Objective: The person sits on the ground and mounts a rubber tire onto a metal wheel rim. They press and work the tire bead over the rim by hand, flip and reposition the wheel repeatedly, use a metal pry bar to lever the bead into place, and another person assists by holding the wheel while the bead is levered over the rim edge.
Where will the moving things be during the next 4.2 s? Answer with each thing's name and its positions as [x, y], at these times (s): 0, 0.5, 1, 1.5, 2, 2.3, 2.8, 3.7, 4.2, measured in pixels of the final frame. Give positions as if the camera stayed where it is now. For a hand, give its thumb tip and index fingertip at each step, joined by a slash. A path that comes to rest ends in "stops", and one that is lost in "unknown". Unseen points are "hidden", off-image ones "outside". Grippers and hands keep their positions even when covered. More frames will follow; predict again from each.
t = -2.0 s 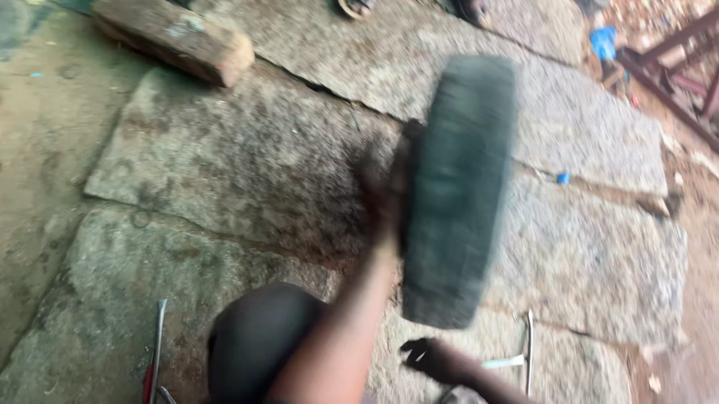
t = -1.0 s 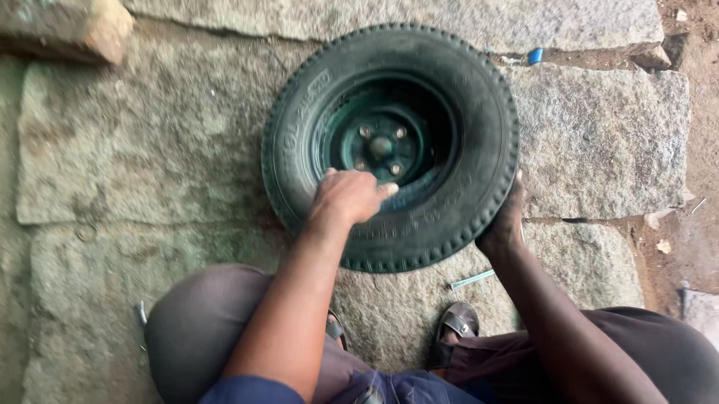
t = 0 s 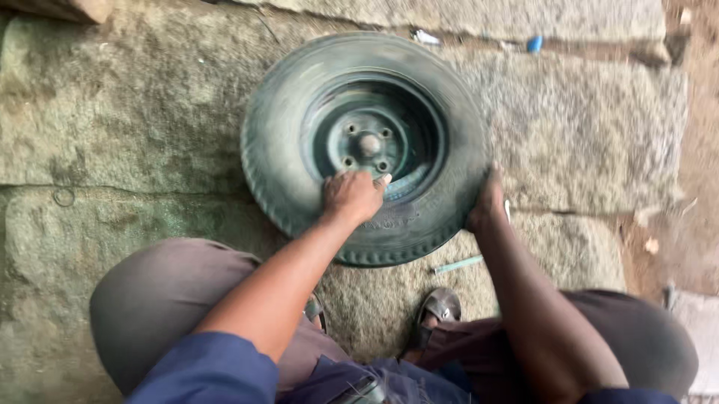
black rubber tire with metal wheel rim: [368, 148] [311, 173] [306, 166] [322, 150] [313, 139] [317, 143] [320, 147] [335, 152] [334, 153]
metal pry bar with reddish-brown handle: [508, 213] [508, 213] [508, 213] [508, 213] [508, 213] [508, 213] [473, 232] [304, 117] [311, 92]
left hand: [387, 181]/[366, 186] [379, 158]/[364, 170] [382, 164]/[364, 178] [425, 156]/[394, 173] [371, 101]/[357, 119] [370, 113]/[365, 128] [371, 111]/[368, 121] [368, 104]/[361, 115] [371, 105]/[360, 114]
right hand: [497, 159]/[465, 166] [442, 127]/[448, 133] [443, 143]/[420, 157] [460, 112]/[422, 126] [487, 245]/[496, 252] [463, 261]/[468, 267] [495, 276]/[504, 279] [396, 224]/[380, 224] [399, 200]/[400, 203]

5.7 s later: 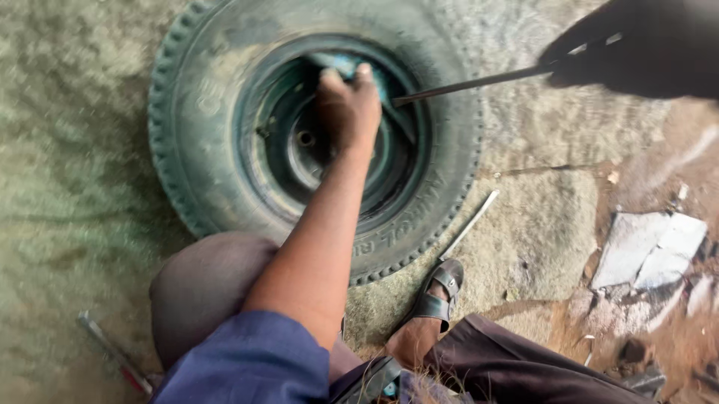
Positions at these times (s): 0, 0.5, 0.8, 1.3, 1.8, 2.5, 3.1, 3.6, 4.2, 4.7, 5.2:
black rubber tire with metal wheel rim: [317, 126] [313, 123] [321, 120] [322, 123] [319, 123] [335, 122] [334, 122] [335, 119] [350, 147] stops
metal pry bar with reddish-brown handle: [522, 74] [436, 226] [398, 206] [374, 194] [360, 180] [427, 133] [413, 135] [405, 128] [386, 177] [381, 140] [388, 149]
left hand: [366, 61]/[345, 77] [358, 58]/[352, 73] [362, 73]/[352, 66] [359, 78]/[345, 66] [352, 51]/[342, 52] [353, 45]/[340, 54] [347, 46]/[333, 56] [347, 38]/[330, 53] [364, 94]/[345, 92] [320, 61]/[226, 2] [319, 52]/outside
right hand: [555, 82]/[552, 65] [441, 240]/[426, 240] [379, 239]/[389, 228] [346, 213]/[366, 191] [340, 173]/[331, 171] [414, 142]/[409, 147] [405, 130]/[385, 140] [392, 114]/[390, 124] [380, 160]/[379, 173] [366, 125]/[377, 140] [375, 129]/[386, 144]

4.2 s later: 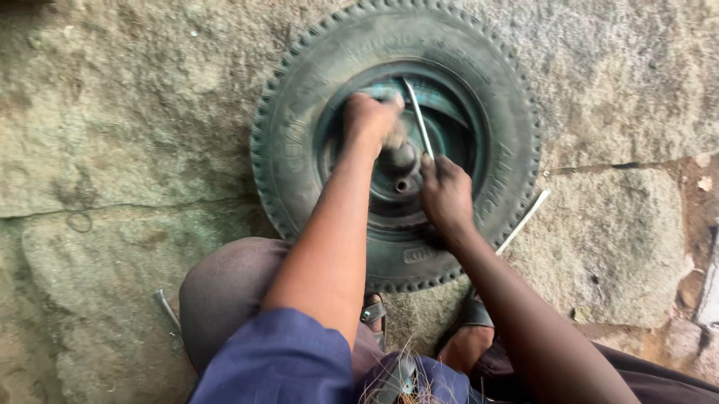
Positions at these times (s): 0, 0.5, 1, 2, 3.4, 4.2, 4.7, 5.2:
black rubber tire with metal wheel rim: [395, 146] [395, 148] [395, 147] [360, 143] [449, 91] [471, 180] [516, 186] [542, 176]
metal pry bar with reddish-brown handle: [428, 151] [415, 118] [419, 118] [542, 191] stops
left hand: [406, 94]/[389, 95] [365, 66]/[288, 25] [364, 59]/[289, 20] [372, 71]/[372, 79] [447, 86]/[452, 86] [435, 49]/[428, 63] [490, 128]/[451, 151] [522, 74]/[484, 80]
right hand: [424, 152]/[425, 168] [409, 122]/[422, 138] [418, 123]/[430, 138] [457, 135]/[441, 129] [550, 70]/[514, 55] [625, 114]/[579, 96] [675, 112]/[619, 91] [627, 181]/[579, 163]

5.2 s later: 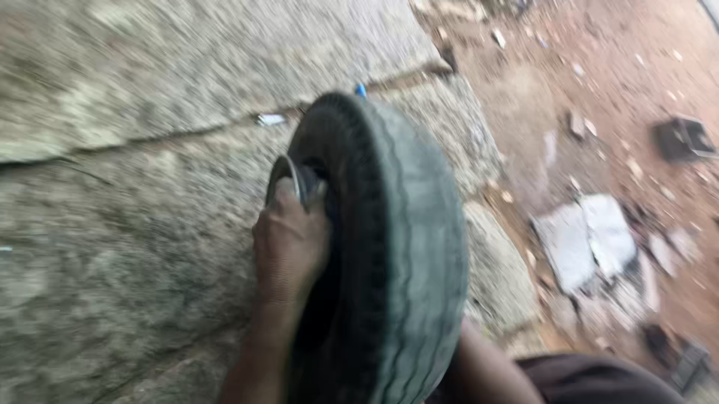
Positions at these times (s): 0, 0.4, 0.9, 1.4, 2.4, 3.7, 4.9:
black rubber tire with metal wheel rim: [371, 252] [374, 237] [373, 232] [347, 239] [316, 216] [298, 255] [293, 242]
left hand: [316, 195]/[297, 204] [337, 188]/[321, 198] [339, 184]/[325, 189] [296, 183]/[272, 188] [259, 162]/[225, 173] [279, 164]/[254, 172] [347, 271]/[304, 162]
right hand: [427, 232]/[394, 232] [436, 251]/[402, 253] [411, 247]/[377, 249] [384, 220]/[348, 224] [391, 204]/[329, 195] [314, 261]/[303, 262] [289, 264]/[269, 265]

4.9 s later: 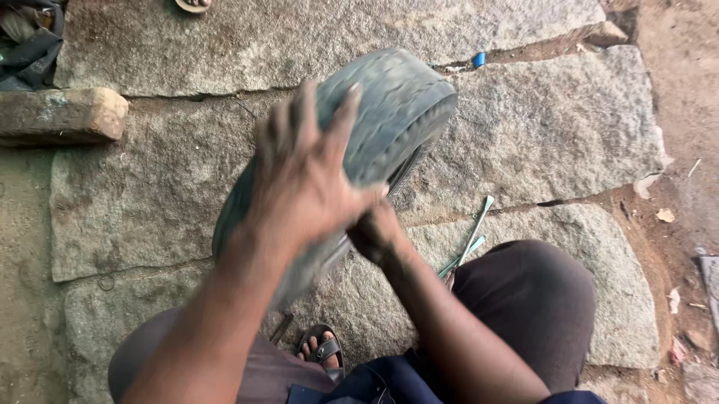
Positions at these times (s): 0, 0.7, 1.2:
black rubber tire with metal wheel rim: [343, 168] [325, 135] [326, 139]
left hand: [372, 198]/[346, 87] [302, 179]/[221, 143] [307, 164]/[234, 76]
right hand: [346, 194]/[332, 192] [330, 160]/[318, 163] [458, 246]/[485, 242]

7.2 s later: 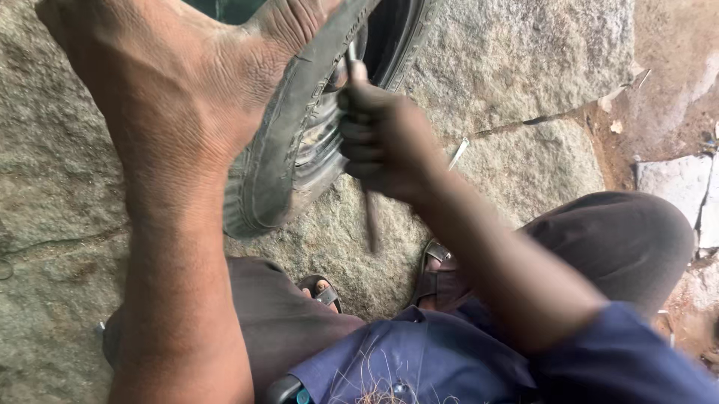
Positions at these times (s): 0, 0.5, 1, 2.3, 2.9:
black rubber tire with metal wheel rim: hidden hidden hidden [366, 85] [322, 93]
metal pry bar with reddish-brown handle: [363, 140] [344, 123] [439, 124] [374, 160] [377, 129]
right hand: [351, 62]/[345, 97] [363, 69]/[343, 95] [412, 63]/[405, 99] [398, 89]/[383, 106] [399, 50]/[381, 74]

